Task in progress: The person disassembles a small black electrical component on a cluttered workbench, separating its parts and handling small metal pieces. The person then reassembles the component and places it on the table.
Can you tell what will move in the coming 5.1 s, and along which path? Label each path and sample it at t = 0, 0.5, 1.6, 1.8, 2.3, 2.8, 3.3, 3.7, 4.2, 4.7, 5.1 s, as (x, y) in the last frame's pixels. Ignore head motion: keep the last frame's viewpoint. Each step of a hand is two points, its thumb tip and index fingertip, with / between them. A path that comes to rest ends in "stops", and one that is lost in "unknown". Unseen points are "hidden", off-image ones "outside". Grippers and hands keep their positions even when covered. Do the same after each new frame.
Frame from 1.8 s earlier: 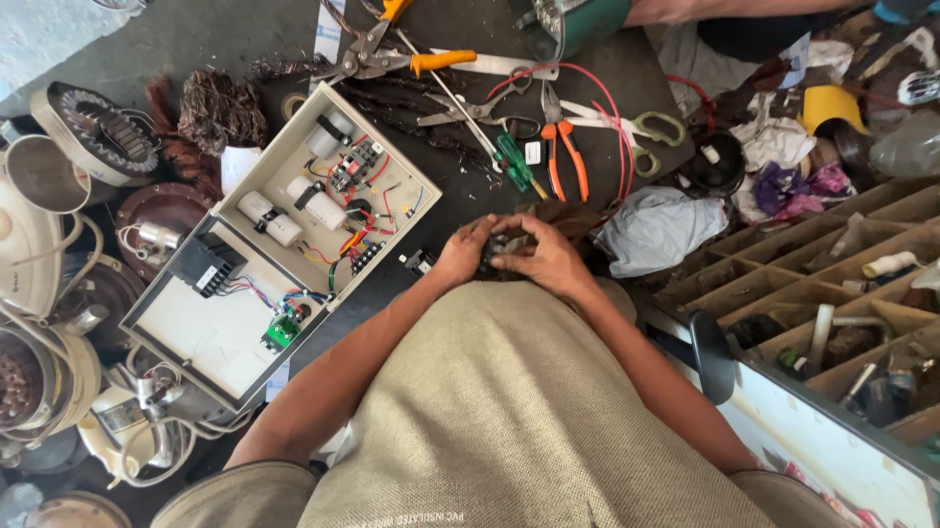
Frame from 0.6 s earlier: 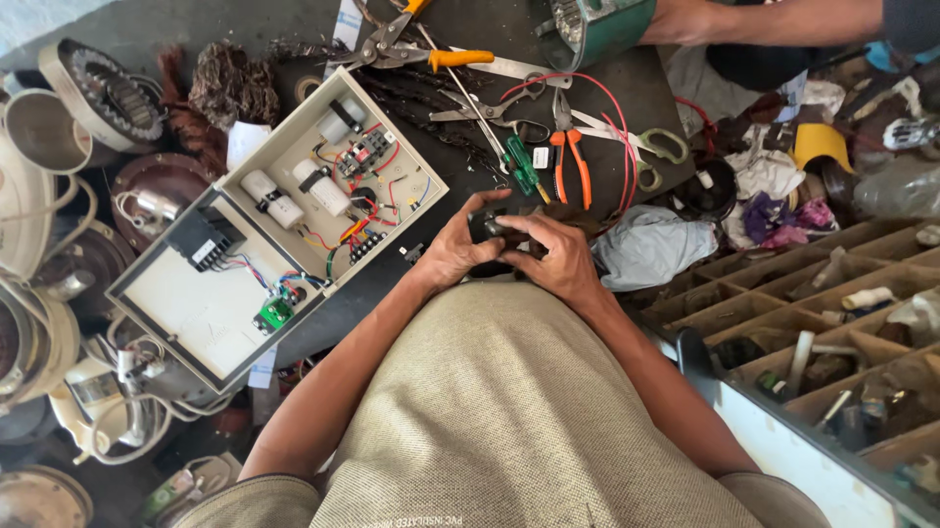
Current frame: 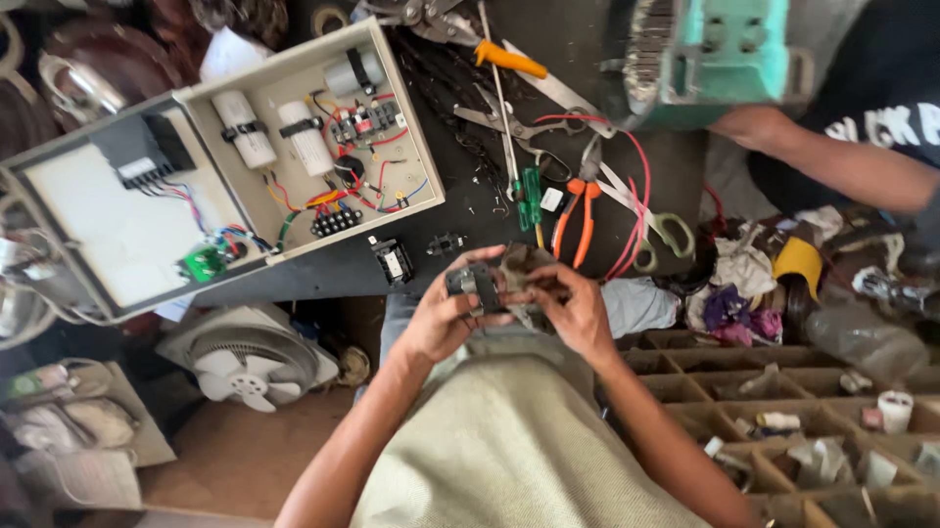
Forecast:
black contactor block with metal contacts: (474, 287) (473, 347) (466, 339) (470, 339) (459, 337) (473, 307) (472, 253) (462, 241) stops
dirty grey-brown rag: (527, 276) (541, 357) (529, 299) (529, 299) (552, 289) (524, 320) (507, 299) stops
left hand: (479, 299)/(498, 247) (472, 362)/(496, 305) (480, 357)/(466, 298) (478, 359)/(468, 302) (462, 351)/(460, 303) (477, 322)/(475, 274) (474, 264)/(445, 205) (459, 265)/(420, 226) (469, 262)/(426, 242) (470, 251)/(423, 227) (470, 250)/(426, 228)
right hand: (535, 292)/(532, 279) (533, 345)/(532, 331) (473, 339)/(468, 333) (477, 333)/(471, 326) (568, 314)/(573, 301) (526, 311)/(518, 289) (483, 259)/(468, 245) (480, 239)/(466, 224) (477, 240)/(466, 229) (475, 240)/(461, 222) (503, 131)/(487, 119)

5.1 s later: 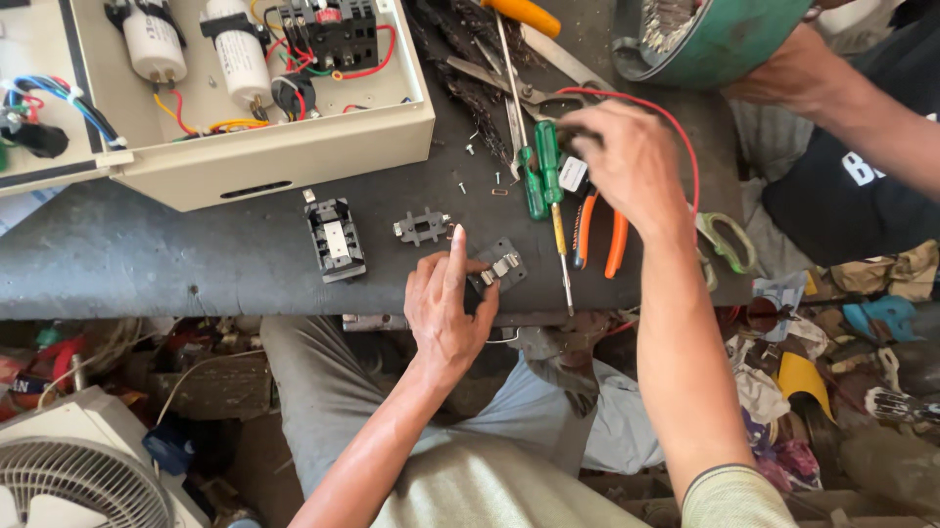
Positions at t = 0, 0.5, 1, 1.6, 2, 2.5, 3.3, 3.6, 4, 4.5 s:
small folded sandpaper strip: (570, 132) (565, 96) (507, 238) (499, 233) (509, 233) (507, 230) (501, 224) (498, 227) (507, 247) (481, 237)
right hand: (578, 138)/(564, 118) (579, 101)/(565, 85) (510, 248)/(517, 225) (500, 236)/(511, 228) (515, 244)/(523, 237) (512, 242)/(522, 233) (509, 240)/(517, 229) (509, 246)/(518, 238) (505, 242)/(515, 235) (490, 251)/(499, 240)

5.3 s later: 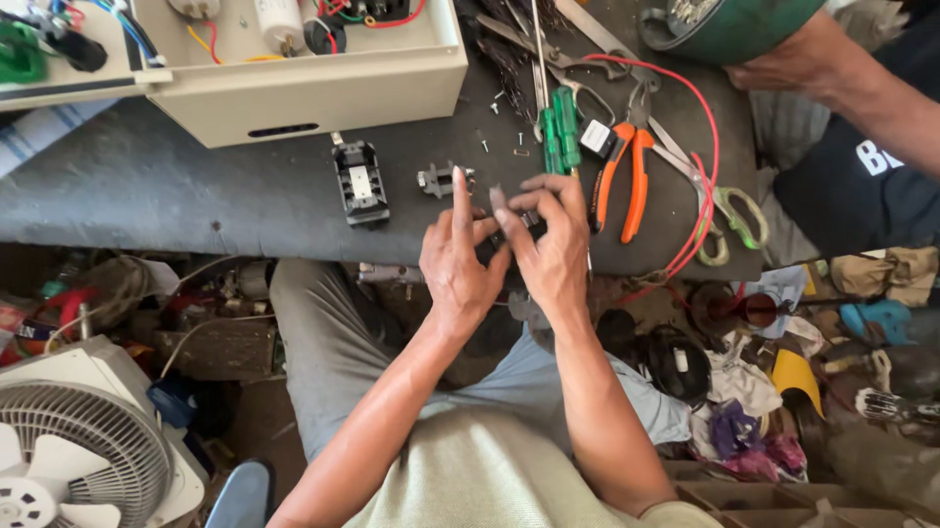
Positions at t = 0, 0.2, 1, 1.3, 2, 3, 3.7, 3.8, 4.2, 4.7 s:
small folded sandpaper strip: (498, 201) (507, 209) (507, 223) (506, 222) (501, 216) (505, 228) (497, 218) (505, 226) (505, 211) (507, 221)

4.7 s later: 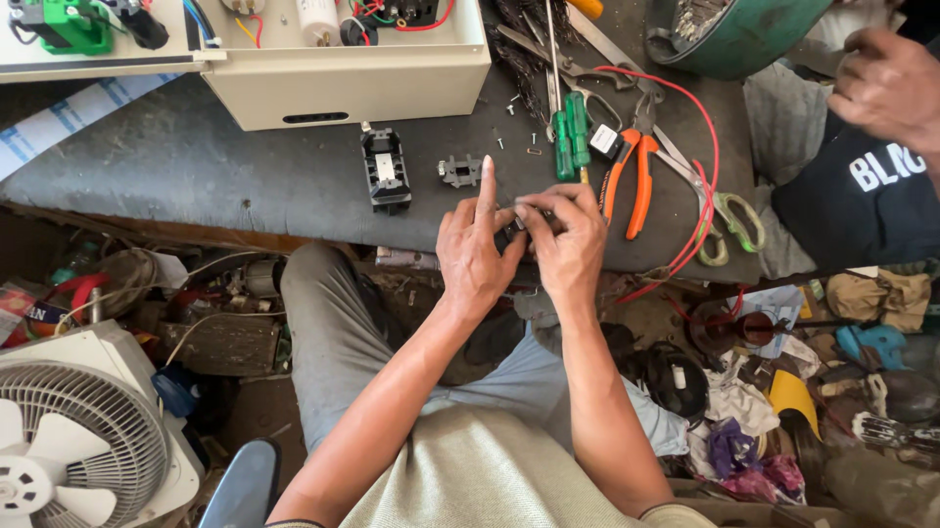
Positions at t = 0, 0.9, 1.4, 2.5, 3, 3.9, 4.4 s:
small folded sandpaper strip: (521, 208) (535, 223) (533, 220) (532, 232) (529, 236) (524, 213) (521, 225)
right hand: (522, 205)/(527, 198) (543, 226)/(536, 206) (539, 224)/(538, 204) (541, 245)/(533, 224) (540, 258)/(529, 230) (543, 249)/(531, 221) (535, 245)/(518, 214)

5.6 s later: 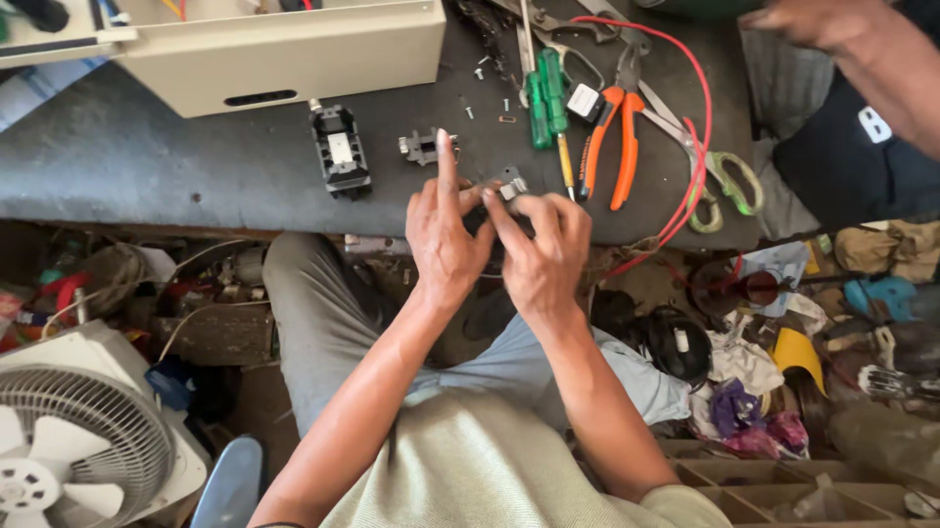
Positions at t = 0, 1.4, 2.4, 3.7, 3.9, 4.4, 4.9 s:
small folded sandpaper strip: (488, 195) (493, 194) (519, 206) (512, 179) (518, 185) (516, 177) (513, 176)
right hand: (511, 231)/(493, 199) (504, 226)/(489, 192) (531, 221)/(521, 194) (531, 215)/(520, 184) (528, 209)/(517, 180) (535, 205)/(523, 176) (537, 222)/(520, 184)

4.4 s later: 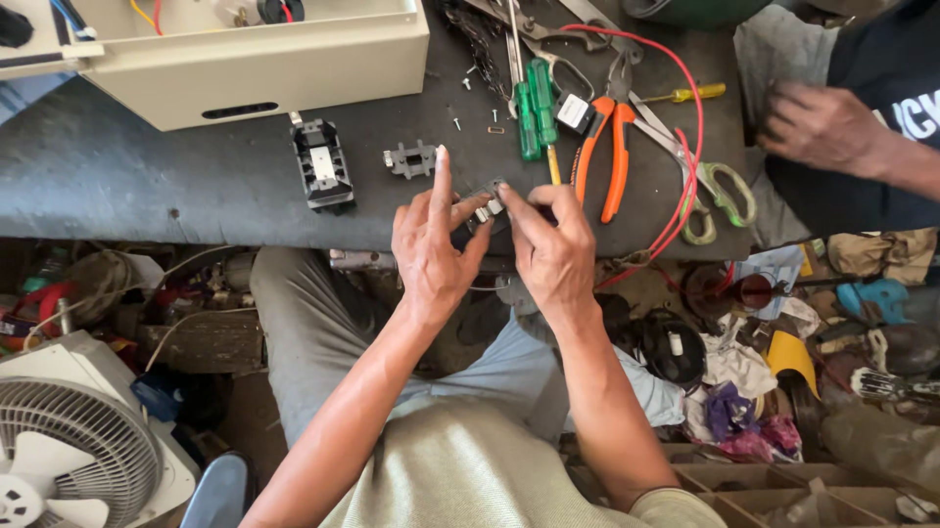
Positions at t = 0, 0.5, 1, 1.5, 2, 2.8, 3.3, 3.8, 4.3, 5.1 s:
small folded sandpaper strip: (502, 189) (499, 187) (509, 198) (514, 198) (511, 198) (507, 213) (498, 190) (499, 188) (493, 183) (487, 179)
left hand: (487, 228)/(446, 156) (486, 225)/(443, 155) (485, 224)/(441, 154) (488, 223)/(434, 145) (488, 226)/(446, 152) (487, 223)/(481, 181) (492, 217)/(472, 164) (494, 220)/(475, 163) (489, 219)/(468, 157) (487, 218)/(456, 151)
right hand: (522, 216)/(510, 188) (525, 233)/(506, 196) (534, 231)/(519, 201) (515, 210)/(517, 189) (508, 198)/(510, 184) (505, 181)/(510, 177) (502, 178)/(505, 171) (504, 181)/(510, 171) (501, 181)/(505, 169) (493, 175)/(500, 165)

